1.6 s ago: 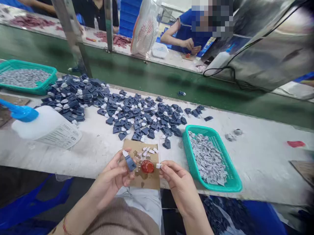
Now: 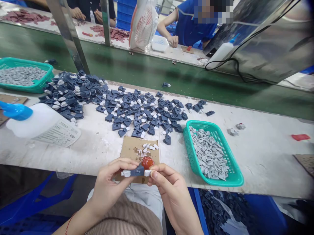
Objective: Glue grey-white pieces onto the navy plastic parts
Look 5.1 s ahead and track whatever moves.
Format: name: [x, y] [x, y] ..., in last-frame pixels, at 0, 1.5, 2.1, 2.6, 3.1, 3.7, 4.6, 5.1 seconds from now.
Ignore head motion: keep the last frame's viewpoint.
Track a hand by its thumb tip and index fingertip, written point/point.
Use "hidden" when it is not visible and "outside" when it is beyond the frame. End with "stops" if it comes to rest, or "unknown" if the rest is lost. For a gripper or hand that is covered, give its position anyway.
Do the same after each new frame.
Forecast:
navy plastic part with white tip: [135, 171] [148, 176] [129, 100] [124, 78] [110, 74] stops
navy plastic part with white tip: [166, 85] [166, 85] [166, 85] [166, 85] [154, 63] [152, 103] [136, 163] [138, 165]
small grey-white piece: hidden hidden hidden hidden [207, 131] [163, 162] [156, 163] [146, 166]
left hand: [136, 173]/[137, 171] [156, 173]/[155, 171] [144, 93]/[144, 91] [125, 75]/[123, 74] [140, 76]/[138, 73] [146, 112]/[143, 111] [135, 165]/[136, 163] [136, 168]/[140, 167]
right hand: [150, 170]/[150, 171] [157, 160]/[139, 155] [214, 144]/[196, 141] [204, 132]/[198, 135] [209, 132]/[205, 133] [165, 160]/[166, 165] [157, 160]/[160, 167] [148, 163]/[150, 167]

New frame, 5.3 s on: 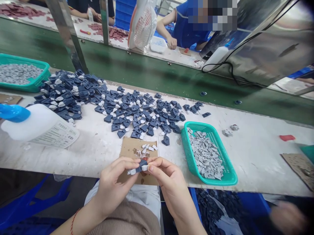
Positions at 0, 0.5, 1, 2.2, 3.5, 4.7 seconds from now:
navy plastic part with white tip: [139, 168] [139, 168] [139, 176] [160, 174] [119, 79] [119, 79]
navy plastic part with white tip: [204, 93] [204, 93] [204, 93] [204, 93] [204, 93] [158, 121]
small grey-white piece: [145, 168] [143, 169] [146, 175] hidden hidden hidden
left hand: [136, 170]/[140, 169] [135, 171]/[139, 170] [142, 175]/[144, 176] [162, 173]/[170, 177] [170, 82]/[168, 78] [151, 127]/[148, 121]
right hand: [147, 165]/[150, 167] [143, 165]/[147, 169] [144, 163]/[133, 163] [167, 159]/[147, 165] [201, 140]/[197, 142] [199, 135]/[196, 137]

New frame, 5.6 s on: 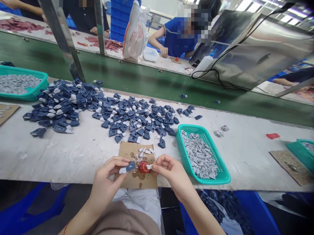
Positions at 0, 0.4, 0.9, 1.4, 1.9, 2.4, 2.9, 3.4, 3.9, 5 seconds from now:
navy plastic part with white tip: [129, 168] [134, 169] [134, 170] [134, 169] [136, 170] [138, 172] [144, 169] [123, 113] [114, 88] [96, 83]
navy plastic part with white tip: [184, 96] [184, 96] [184, 96] [184, 96] [184, 96] [184, 96] [184, 96] [184, 96] [184, 96] [146, 79]
small grey-white piece: [150, 166] [146, 169] [139, 169] [137, 169] [140, 169] [144, 170] hidden hidden hidden hidden
left hand: [125, 169]/[128, 168] [132, 171]/[133, 169] [130, 172]/[132, 171] [129, 172]/[132, 171] [135, 171]/[136, 170] [141, 171]/[142, 170] [150, 167]/[159, 163] [135, 111]/[133, 109] [123, 82]/[121, 83] [145, 82]/[143, 78]
right hand: [149, 165]/[157, 166] [148, 166]/[158, 168] [139, 166]/[150, 167] [137, 166]/[139, 165] [143, 163]/[144, 162] [143, 159]/[132, 158] [160, 152]/[141, 158] [200, 142]/[191, 140] [191, 137]/[188, 138] [189, 140]/[186, 140]

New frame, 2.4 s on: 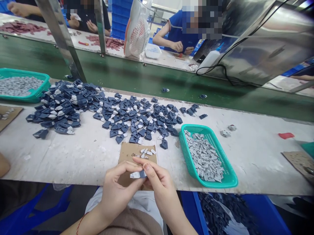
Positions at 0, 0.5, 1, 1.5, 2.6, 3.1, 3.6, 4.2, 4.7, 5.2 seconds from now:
navy plastic part with white tip: [139, 174] [144, 171] [124, 115] [115, 88] [98, 83] stops
navy plastic part with white tip: [165, 90] [165, 90] [165, 90] [165, 90] [146, 78] [128, 136] [127, 167] [134, 171] stops
small grey-white piece: hidden hidden hidden hidden hidden [185, 148] [150, 169] [149, 170] [140, 172] [138, 173]
left hand: [142, 174]/[142, 173] [151, 170]/[160, 167] [136, 111]/[134, 109] [124, 81]/[122, 82] [147, 81]/[144, 77] [132, 138]/[129, 132] [129, 170]/[128, 166] [135, 173]/[134, 171] [135, 175]/[136, 174] [131, 175]/[135, 176]
right hand: [143, 162]/[132, 160] [162, 154]/[142, 160] [205, 143]/[196, 141] [195, 138]/[192, 139] [193, 140]/[190, 140] [188, 147]/[185, 148] [150, 167]/[151, 167] [150, 168]/[150, 167] [141, 170]/[141, 168] [138, 170]/[142, 172]

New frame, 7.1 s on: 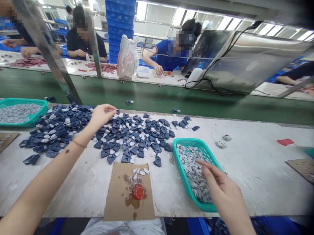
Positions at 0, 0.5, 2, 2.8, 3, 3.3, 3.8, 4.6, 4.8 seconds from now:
navy plastic part with white tip: [117, 112] hidden [53, 98] stops
navy plastic part with white tip: [129, 102] [129, 102] [113, 187] [121, 201] [120, 201] [120, 202] [118, 202] [120, 206] [125, 202]
small grey-white piece: hidden hidden [138, 191] [133, 198] [131, 198] [128, 199] [125, 200] [130, 203] [135, 198]
left hand: [118, 112]/[117, 111] [117, 101]/[116, 98] [115, 188]/[115, 183] [125, 201]/[124, 199] [125, 201]/[123, 200] [122, 203]/[123, 201] [121, 203]/[120, 202] [129, 204]/[128, 202] [129, 201]/[136, 196]
right hand: [201, 166]/[193, 162] [190, 155]/[184, 155] [139, 189]/[142, 190] [133, 195]/[137, 197] [133, 193]/[136, 196] [128, 195]/[133, 198] [125, 194]/[131, 198] [128, 187]/[117, 186] [143, 180]/[124, 181]

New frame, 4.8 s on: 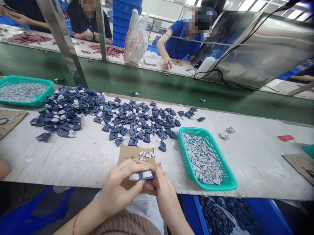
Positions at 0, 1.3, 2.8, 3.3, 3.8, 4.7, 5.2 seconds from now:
navy plastic part with white tip: [141, 176] hidden [96, 83] stops
navy plastic part with white tip: [134, 93] [134, 93] [156, 131] hidden hidden hidden hidden
navy plastic part with white tip: [201, 101] [201, 101] [201, 101] [182, 92] [176, 89] [145, 176] [141, 186]
small grey-white piece: hidden hidden hidden hidden hidden [157, 171] [148, 179]
left hand: [141, 177]/[149, 172] [123, 87]/[122, 85] [152, 133]/[155, 132] [184, 94]/[182, 92] [180, 89]/[178, 90] [147, 179]/[145, 173] [142, 189]/[143, 184]
right hand: [156, 160]/[135, 160] [223, 155]/[213, 152] [203, 150]/[194, 148] [206, 148]/[199, 149] unknown

